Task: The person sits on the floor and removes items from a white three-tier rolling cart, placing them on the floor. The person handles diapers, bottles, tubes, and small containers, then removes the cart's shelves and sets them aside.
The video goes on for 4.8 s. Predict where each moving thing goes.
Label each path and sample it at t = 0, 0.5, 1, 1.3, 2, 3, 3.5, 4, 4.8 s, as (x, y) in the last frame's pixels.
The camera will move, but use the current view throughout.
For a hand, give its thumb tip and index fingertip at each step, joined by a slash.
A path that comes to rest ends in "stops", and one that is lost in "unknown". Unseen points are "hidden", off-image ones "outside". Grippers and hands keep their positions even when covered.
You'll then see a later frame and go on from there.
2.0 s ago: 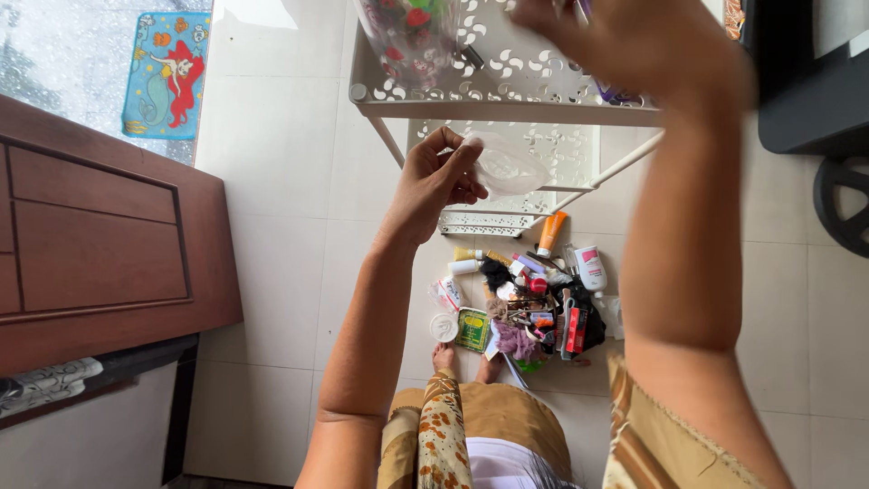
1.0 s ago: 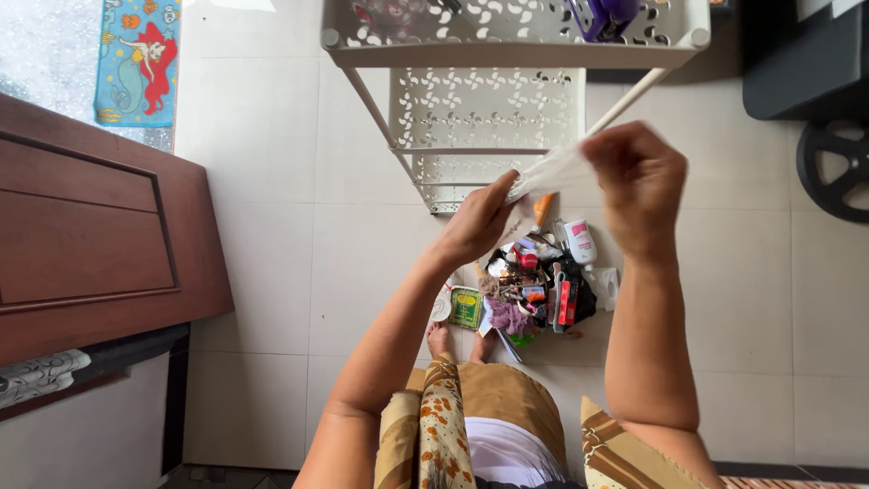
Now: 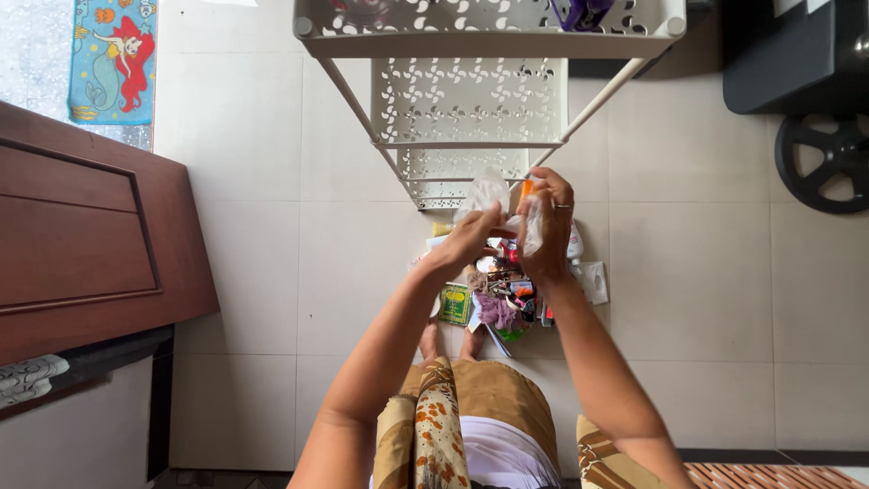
clear plastic bag: (505, 206) (516, 238) (529, 200) (522, 198) (510, 210) (540, 234) (565, 275) (608, 272) (585, 262)
left hand: (494, 207)/(512, 218) (505, 230)/(482, 240) (512, 226)/(516, 215) (507, 216)/(519, 213) (497, 210)/(512, 192) (541, 229)/(536, 216) (552, 255)/(554, 236) (546, 259)/(551, 252) (531, 174)/(545, 155)
right hand: (528, 203)/(527, 192) (507, 220)/(513, 220) (522, 198)/(517, 197) (524, 194)/(522, 195) (507, 219)/(515, 200) (542, 238)/(541, 226) (570, 274)/(574, 272) (617, 278)/(624, 270) (552, 157)/(553, 146)

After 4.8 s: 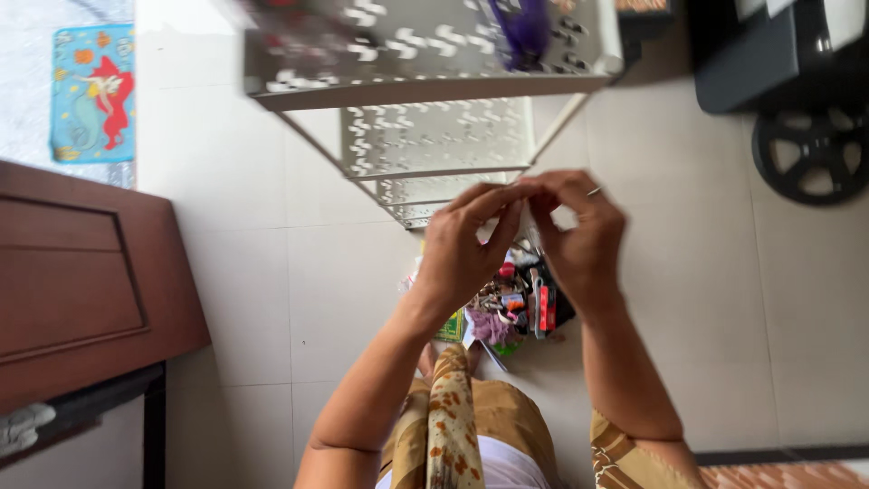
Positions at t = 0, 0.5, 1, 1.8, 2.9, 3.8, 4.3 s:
clear plastic bag: (578, 282) (560, 277) stops
clear jar with green sprayer: (299, 30) outside (392, 190) (447, 299) (454, 308) (427, 292) (427, 292)
purple stapler: (521, 30) outside (528, 40) (471, 278) (463, 282) (435, 273) (435, 273)
left hand: (513, 211)/(525, 192) outside unknown
right hand: (532, 192)/(532, 183) (480, 18)/outside (502, 63)/(532, 48) (470, 297)/(484, 274) (471, 300)/(476, 278) (443, 239)/(439, 231) (446, 111)/(440, 99)

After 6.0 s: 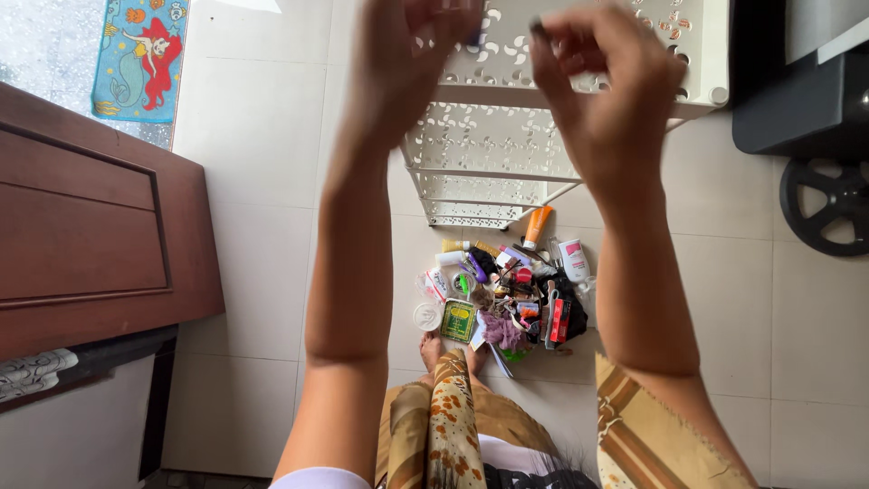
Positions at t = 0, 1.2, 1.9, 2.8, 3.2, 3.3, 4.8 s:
clear jar with green sprayer: (464, 285) (464, 285) (464, 285) (507, 327) (544, 342) stops
purple stapler: (477, 268) (477, 268) (477, 268) (519, 310) (547, 319) (542, 315) (565, 330)
small dark metal piece: (538, 29) (486, 311) hidden hidden hidden hidden hidden
gold tube with white cap: (455, 246) (455, 246) (455, 246) (500, 278) (533, 289) (530, 287) (563, 265)
small white bottle: (451, 258) (451, 258) (451, 258) (497, 289) (528, 299) (525, 296) (560, 297)
clear packet with red stripe: (436, 284) (436, 284) (436, 317) (489, 328) (544, 306) stops
green book: (458, 321) (458, 321) (458, 321) (458, 321) (477, 331) (478, 339) (497, 325)
round white lid: (426, 316) (426, 316) (426, 316) (426, 316) (426, 316) (426, 316) (440, 346)
left hand: (472, 13)/outside (479, 307)/(480, 302) (431, 327)/(428, 286) (479, 351)/(500, 310) (462, 365)/(478, 334) (460, 374)/(480, 358) (433, 379)/(437, 357)
right hand: (536, 49)/(548, 46) (484, 312)/(487, 308) (505, 288)/(507, 281) (512, 318)/(509, 297) (545, 322)/(547, 302) (534, 316)/(536, 299) (499, 379)/(481, 357)

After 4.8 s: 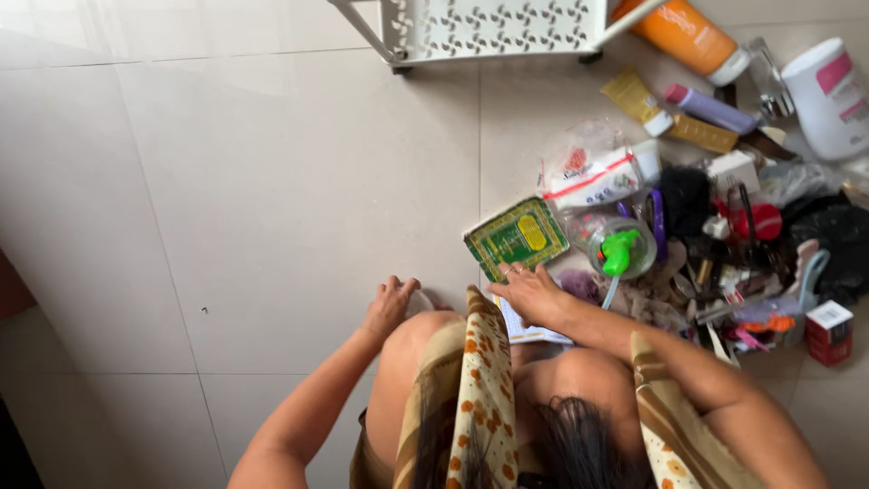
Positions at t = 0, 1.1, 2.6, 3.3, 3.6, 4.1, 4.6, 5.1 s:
white rolling cart: (492, 27) (492, 27) (492, 27) (492, 27) (492, 27) (492, 27) outside outside
clear packet with red stripe: (589, 174) (589, 174) (589, 174) (612, 141) (593, 172) stops
green book: (516, 239) (716, 253) stops
small white booklet: (530, 323) (553, 263) outside outside outside stops
round white lid: (417, 302) (491, 243) (649, 113) (699, 145) stops
left hand: (417, 322)/(417, 288) (485, 254)/(470, 227) (602, 131)/(587, 116) (605, 145)/(614, 123) (513, 155)/(518, 138) (376, 144)/(272, 89) outside outside
right hand: (524, 317)/(490, 285) (526, 215)/(523, 214) (695, 139)/(767, 88) (685, 135)/(717, 104) (594, 235)/(596, 204) (603, 231)/(583, 222) (565, 224)/(561, 199) unknown

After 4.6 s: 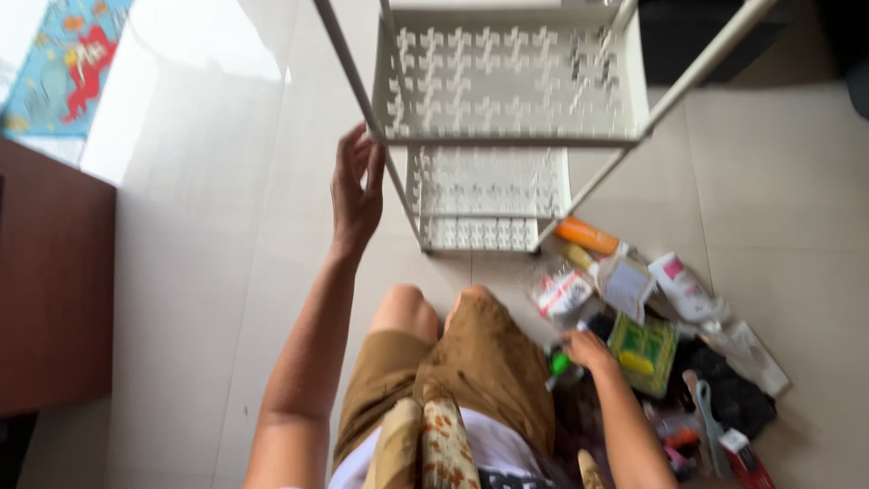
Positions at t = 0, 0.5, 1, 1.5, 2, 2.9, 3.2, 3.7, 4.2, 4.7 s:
white rolling cart: (500, 136) (447, 137) (350, 16) (301, 35) (299, 94) (334, 101) (351, 111) (383, 131) (361, 117) (341, 87)
white shelf tray with hooks: hidden hidden hidden outside (590, 260) (460, 264) (471, 270) (500, 270) (505, 279) (503, 270)
white perforated shelf tray: (509, 79) outside outside outside (404, 161) (387, 170) (403, 178) (426, 178) (426, 186) (425, 165)
white plastic rod: hidden hidden hidden hidden (578, 90) (488, 141) (498, 161) (516, 178) (519, 186) (521, 167)
white plastic rod: hidden hidden hidden hidden (525, 186) (477, 188) (485, 201) (494, 207) (498, 220) (524, 196)
left hand: (382, 151)/(368, 126) (320, 193)/(326, 176) (249, 90)/(244, 70) (280, 137)/(285, 125) (299, 185)/(306, 176) (386, 286)/(391, 277) (392, 282)/(397, 272) (405, 274)/(432, 272) (410, 269)/(420, 269) (404, 245)/(397, 242)
right hand: (560, 348)/(555, 330) (614, 151)/(629, 79) outside (471, 11)/outside (585, 195)/(591, 164) (529, 241)/(532, 223) (525, 252)/(533, 248) (486, 273)/(486, 271) (491, 287)/(494, 279) (477, 294)/(477, 280)

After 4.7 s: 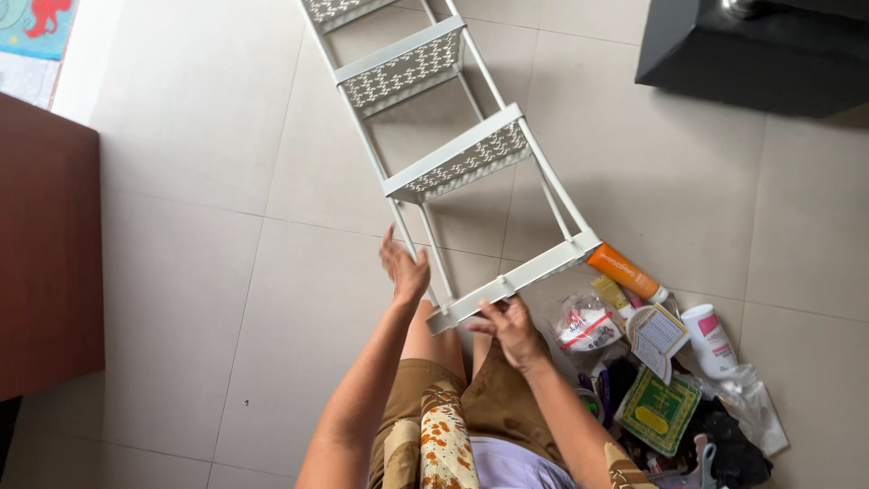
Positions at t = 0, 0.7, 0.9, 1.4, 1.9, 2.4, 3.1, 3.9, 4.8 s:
white rolling cart: (401, 68) (350, 91) stops
white shelf tray with hooks: (516, 283) (520, 298) (525, 321) (584, 250) (509, 209) (504, 217) stops
white perforated shelf tray: (458, 156) (448, 150) (427, 129) (394, 137) (382, 156) (388, 175) (382, 164) (375, 192) (380, 174)
white plastic rod: (557, 179) (550, 188) (543, 151) (496, 173) (473, 213) (477, 237) (489, 264) (496, 220) (496, 220)
white plastic rod: (554, 211) (497, 232) (478, 240) (419, 252) (409, 235) (412, 259) (420, 243) (485, 287) (496, 277)
left hand: (414, 231)/(405, 226) (458, 177)/(473, 182) (426, 141)/(440, 154) (380, 160)/(396, 162) (355, 209)/(371, 214) (397, 208)/(373, 168) (391, 156)/(400, 137) (375, 180)/(382, 150) (382, 181)/(397, 142)
right hand: (485, 302)/(486, 286) (504, 305)/(505, 314) (495, 332)/(496, 330) (525, 302)/(530, 292) (514, 252)/(504, 246) (453, 178)/(441, 190) (494, 225)/(482, 223) (471, 232)/(458, 241) (491, 243)/(499, 244)

